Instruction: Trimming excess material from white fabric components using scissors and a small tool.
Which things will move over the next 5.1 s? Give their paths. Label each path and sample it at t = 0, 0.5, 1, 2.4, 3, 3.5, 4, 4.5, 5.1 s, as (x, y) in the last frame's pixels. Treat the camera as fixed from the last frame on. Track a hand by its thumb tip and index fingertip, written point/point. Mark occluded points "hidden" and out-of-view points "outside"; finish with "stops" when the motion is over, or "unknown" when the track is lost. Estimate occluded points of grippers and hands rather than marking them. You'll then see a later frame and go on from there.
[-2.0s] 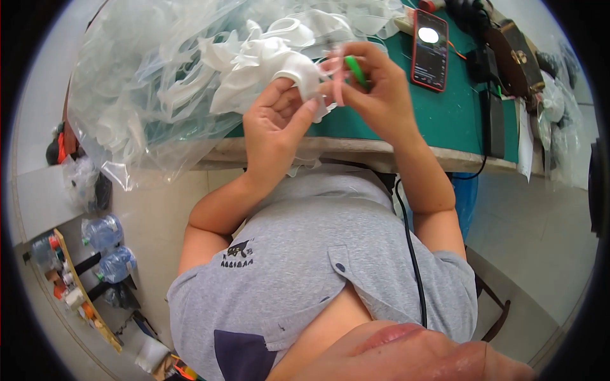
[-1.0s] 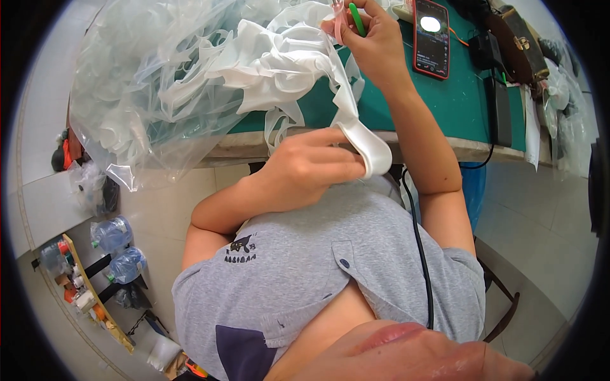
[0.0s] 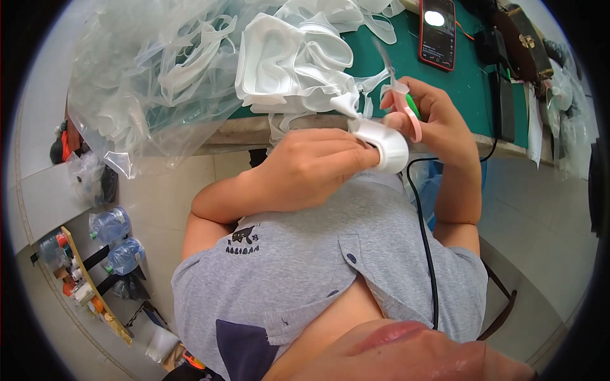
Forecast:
pink-handled scissors: (397, 93) (402, 31) (388, 40) (388, 9) (403, 22) (396, 69) (381, 142) (384, 139) (386, 111)
small green tool: (412, 105) (407, 24) (402, 30) (404, 5) (409, 15) (416, 69) (415, 152) (403, 156) (400, 134)
white molded fabric piece: (310, 76) (313, 69) (313, 60) (301, 69) (295, 58) (302, 64) (297, 69) (307, 70) (307, 72)
left hand: (354, 166)/(369, 154) (338, 104)/(355, 79) (330, 62)/(311, 29) (242, 58)/(265, 39) (249, 55)/(265, 33) (268, 61)/(281, 43) (329, 69)/(320, 64) (351, 71)/(334, 57) (348, 74)/(333, 64)
right hand: (388, 123)/(386, 110) (379, 45)/(364, 41) (377, 39)/(377, 42) (421, 31)/(380, 24) (412, 37)/(415, 23) outside (361, 184)/(368, 159) (373, 141)/(381, 132) (382, 120)/(390, 114)

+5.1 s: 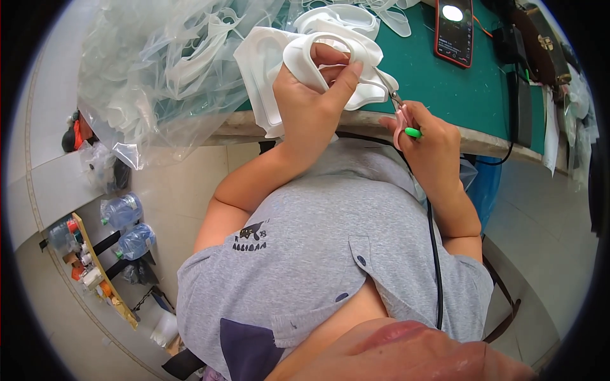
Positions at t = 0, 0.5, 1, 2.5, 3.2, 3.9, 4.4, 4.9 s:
pink-handled scissors: (398, 108) (400, 107) (398, 106) (388, 102) (386, 101) (391, 104) (392, 98) (388, 95)
small green tool: (413, 132) (415, 131) (413, 131) (403, 128) (402, 125) (408, 131) (408, 125) (404, 122)
left hand: (357, 67)/(342, 57) (355, 65)/(340, 56) (355, 65)/(339, 56) (351, 66)/(334, 63) (353, 69)/(332, 67) (357, 65)/(338, 66) (363, 66)/(343, 69) (361, 69)/(346, 78)
right hand: (395, 117)/(403, 111) (398, 120)/(405, 105) (397, 120)/(402, 105) (387, 112)/(393, 105) (382, 109)/(385, 107) (392, 118)/(394, 112) (390, 105)/(395, 101) (382, 107)/(389, 99)

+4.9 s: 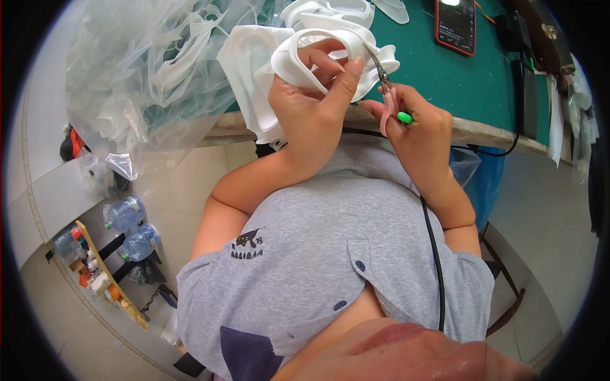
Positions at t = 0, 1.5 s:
pink-handled scissors: (386, 88) outside
small green tool: (405, 117) outside
left hand: (356, 62)/(340, 73) (373, 108)/(364, 77)
right hand: (380, 101)/(387, 92) (379, 2)/outside

